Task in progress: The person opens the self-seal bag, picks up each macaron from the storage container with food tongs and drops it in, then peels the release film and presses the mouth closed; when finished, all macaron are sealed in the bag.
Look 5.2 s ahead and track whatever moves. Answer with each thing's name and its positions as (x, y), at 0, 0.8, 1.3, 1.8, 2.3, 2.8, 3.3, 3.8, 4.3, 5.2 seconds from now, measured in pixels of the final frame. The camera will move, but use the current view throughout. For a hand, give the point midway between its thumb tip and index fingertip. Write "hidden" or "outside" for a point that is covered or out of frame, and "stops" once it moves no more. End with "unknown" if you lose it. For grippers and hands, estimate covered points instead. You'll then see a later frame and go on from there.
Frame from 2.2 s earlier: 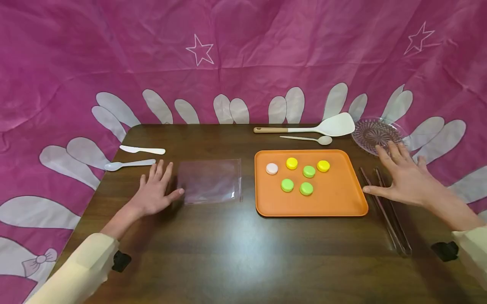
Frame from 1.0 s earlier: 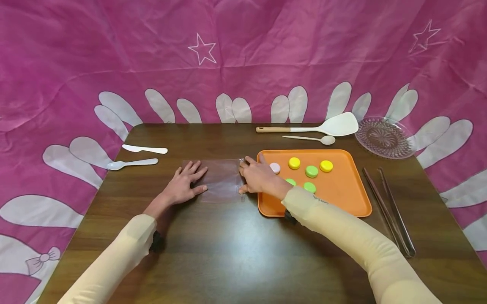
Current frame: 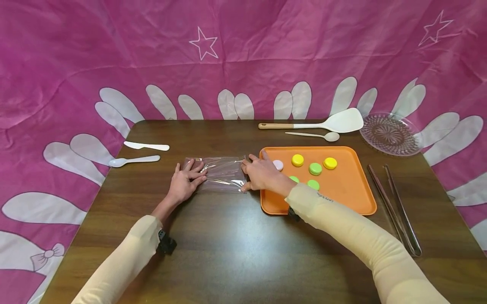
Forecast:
metal food tongs: (396, 209) (396, 209) (396, 209) (396, 209) (396, 209) (399, 207) (407, 202) (411, 194) (396, 190) (385, 183)
right hand: (238, 179) (273, 167) (376, 174) (402, 203) (398, 205) (400, 206) (406, 205) (405, 194) (388, 188) (379, 182)

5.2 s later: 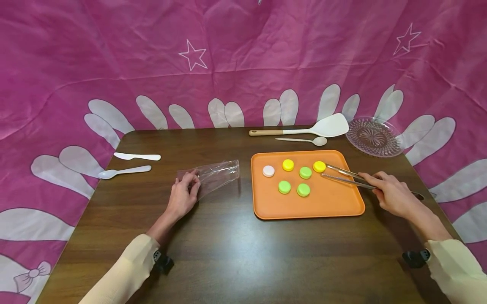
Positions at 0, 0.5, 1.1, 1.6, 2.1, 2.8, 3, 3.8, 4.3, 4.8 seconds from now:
metal food tongs: (367, 182) (364, 179) (359, 176) (319, 172) (282, 171) (253, 177) (247, 176) (236, 178) (235, 178) (253, 177)
yellow macaron: (320, 166) (320, 166) (311, 163) (271, 166) (238, 172) (212, 182) (207, 181) (196, 181) stops
right hand: (365, 182) (364, 180) (358, 177) (317, 173) (279, 171) (251, 177) (244, 178) (233, 178) (231, 178) (250, 176)

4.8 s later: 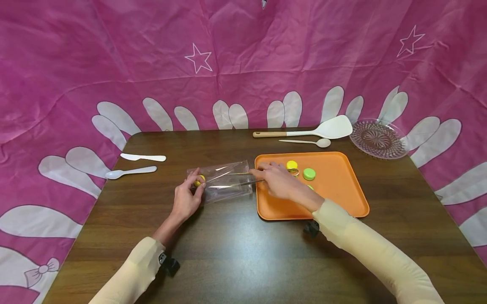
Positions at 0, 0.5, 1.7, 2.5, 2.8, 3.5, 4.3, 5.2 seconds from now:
metal food tongs: (257, 177) (315, 175) (362, 183) (355, 182) (355, 182) (354, 181) (328, 176) (277, 174)
green macaron: (309, 174) (309, 174) (309, 174) (309, 174) (309, 174) (307, 172) (280, 171) (234, 178)
right hand: (254, 177) (312, 175) (359, 185) (352, 185) (351, 185) (351, 183) (324, 177) (275, 175)

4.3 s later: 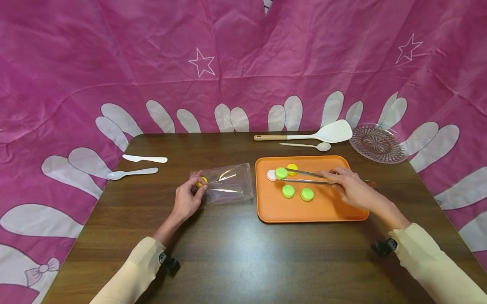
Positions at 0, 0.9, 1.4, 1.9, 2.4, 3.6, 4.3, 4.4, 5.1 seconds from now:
metal food tongs: (328, 179) (277, 176) (256, 178) (248, 178) (240, 181) (263, 181) (311, 175) (320, 175) (341, 176)
green macaron: (281, 173) (235, 180) (215, 187) (209, 191) hidden hidden hidden hidden hidden
right hand: (324, 180) (275, 177) (254, 179) (245, 181) (237, 185) (264, 183) (310, 177) (318, 176) (336, 178)

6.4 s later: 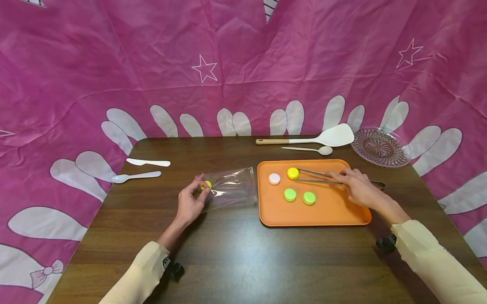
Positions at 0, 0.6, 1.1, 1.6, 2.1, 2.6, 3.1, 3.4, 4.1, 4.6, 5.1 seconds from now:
metal food tongs: (338, 180) (337, 181) (336, 181) (334, 180) (318, 179) (292, 180) (270, 183) (261, 184) (252, 185) (247, 186) (265, 183)
yellow macaron: (293, 173) (292, 175) (292, 175) (291, 174) (274, 175) (248, 182) (229, 188) (220, 191) (211, 194) (208, 195) (208, 196)
right hand: (335, 181) (334, 183) (332, 182) (330, 181) (315, 179) (288, 182) (268, 184) (260, 186) (248, 188) (244, 189) (267, 186)

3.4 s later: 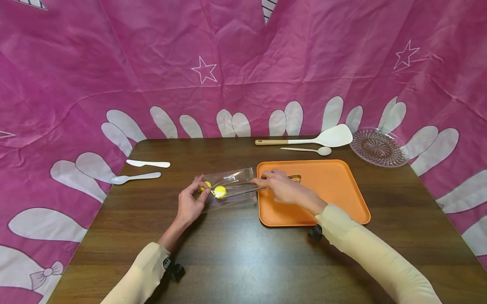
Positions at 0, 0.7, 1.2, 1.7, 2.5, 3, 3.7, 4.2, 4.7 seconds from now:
metal food tongs: (261, 184) (252, 185) (247, 187) (265, 184) (325, 184) (353, 192) (361, 203) (358, 202) (357, 203)
yellow macaron: (220, 192) (211, 194) stops
right hand: (260, 186) (247, 188) (243, 189) (266, 186) (322, 185) (348, 193) (356, 204) stops

